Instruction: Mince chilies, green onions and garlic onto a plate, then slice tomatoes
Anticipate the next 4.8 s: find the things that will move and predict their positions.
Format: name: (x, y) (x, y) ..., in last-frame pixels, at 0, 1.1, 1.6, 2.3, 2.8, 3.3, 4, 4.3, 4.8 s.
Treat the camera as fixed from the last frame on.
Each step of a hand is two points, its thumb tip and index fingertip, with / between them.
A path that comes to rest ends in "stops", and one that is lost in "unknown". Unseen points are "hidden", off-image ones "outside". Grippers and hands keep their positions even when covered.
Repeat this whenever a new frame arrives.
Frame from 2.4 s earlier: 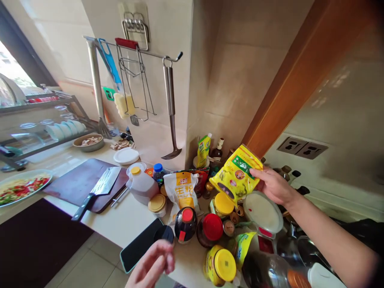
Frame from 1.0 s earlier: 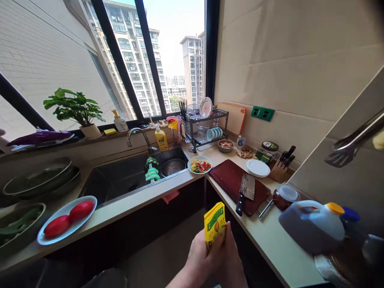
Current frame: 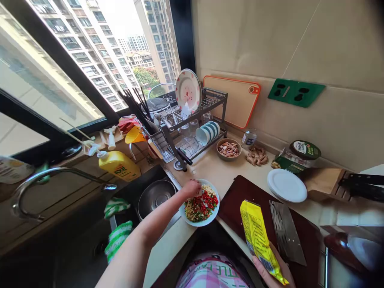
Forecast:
yellow seasoning packet: (259, 238) (224, 190) (212, 184) (206, 180) (206, 180) (207, 180) (206, 177) (209, 176) (214, 177)
left hand: (199, 189)/(200, 191) (199, 190)/(202, 191) (204, 187)/(206, 182) (203, 184)/(204, 182) (202, 183)/(203, 181) (201, 183)/(202, 179) (200, 180)/(201, 179) (201, 181)/(201, 178) (206, 176)/(205, 176)
right hand: (255, 258)/(258, 238) (227, 201)/(229, 196) (218, 190)/(221, 185) (211, 181)/(211, 177) (209, 184)/(210, 183) (210, 184)/(210, 181) (206, 183)/(207, 180) (210, 183)/(211, 181) (215, 184)/(217, 183)

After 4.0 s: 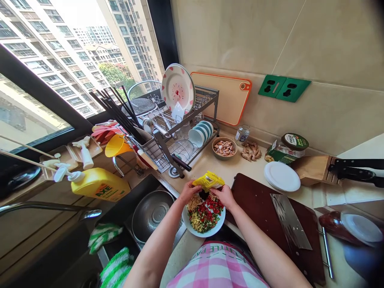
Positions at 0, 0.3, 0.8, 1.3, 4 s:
yellow seasoning packet: (208, 182) (211, 180) (217, 180) (223, 180) hidden
left hand: (203, 187)/(202, 184) (204, 187)/(203, 184) (209, 181)/(208, 181) (222, 178)/(223, 172) outside
right hand: (211, 189)/(211, 184) (214, 188)/(214, 185) (219, 187)/(220, 187) (225, 192)/(221, 196) unknown

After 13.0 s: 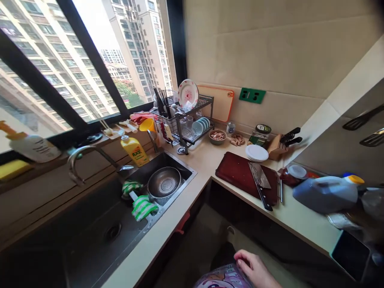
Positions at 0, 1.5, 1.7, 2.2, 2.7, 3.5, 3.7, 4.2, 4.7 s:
red tomato: hidden (211, 158) (211, 159) (241, 163) (245, 163) (245, 163) (245, 164) (250, 169) (245, 164)
black-handled cleaver: (260, 180) (266, 176) (266, 173) (268, 171) (264, 161) (249, 157) (250, 159) (262, 164) (265, 165)
right hand: (237, 257)/(235, 262) (266, 196)/(269, 200) (268, 192)/(270, 197) (270, 192)/(269, 191) (272, 182)/(268, 182) (255, 175)/(254, 176) (257, 178)/(256, 178) (268, 184)/(264, 184) (274, 185)/(270, 185)

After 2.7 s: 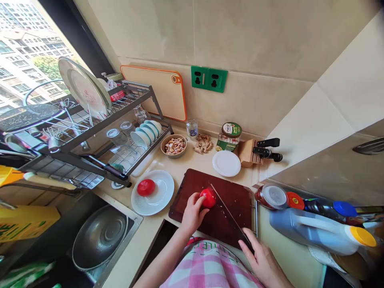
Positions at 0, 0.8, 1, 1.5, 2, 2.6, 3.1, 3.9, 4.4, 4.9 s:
red tomato: (208, 198) (209, 198) (209, 197) (214, 205) (207, 201) (208, 201) (206, 201) (206, 203) (218, 197) (223, 201)
black-handled cleaver: (228, 212) (209, 194) (211, 197) (228, 209) (231, 210) (215, 202) (215, 208) (228, 207) (248, 211) (250, 213)
left hand: (206, 208)/(206, 197) (209, 207)/(209, 195) (209, 207)/(208, 195) (214, 215)/(217, 200) (204, 203)/(207, 199) (205, 204)/(208, 199) (202, 209)/(204, 203) (203, 213)/(213, 197) (211, 209)/(217, 191) (222, 204)/(224, 194)
right hand: (242, 241)/(238, 230) (222, 215)/(221, 213) (225, 220)/(224, 217) (238, 233)/(234, 227) (246, 238)/(241, 230) (234, 221)/(232, 219) (238, 229)/(237, 230) (242, 232)/(238, 227) (255, 239)/(253, 232) (256, 241)/(253, 236)

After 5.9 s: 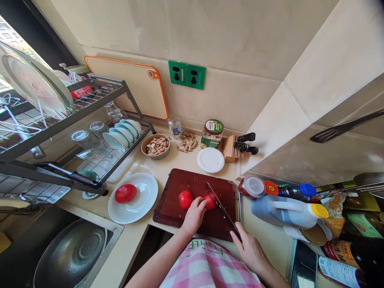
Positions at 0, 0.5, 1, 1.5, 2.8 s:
black-handled cleaver: (221, 207) (215, 208) (218, 204) (251, 225) (229, 212)
left hand: (205, 207)/(210, 202) (204, 207)/(209, 201) (203, 206)/(208, 202) (225, 207)/(232, 204) (214, 210)/(213, 193)
right hand: (233, 231)/(230, 226) (225, 231)/(223, 229) (227, 229)/(224, 224) (253, 259)/(250, 254) (234, 238)/(232, 234)

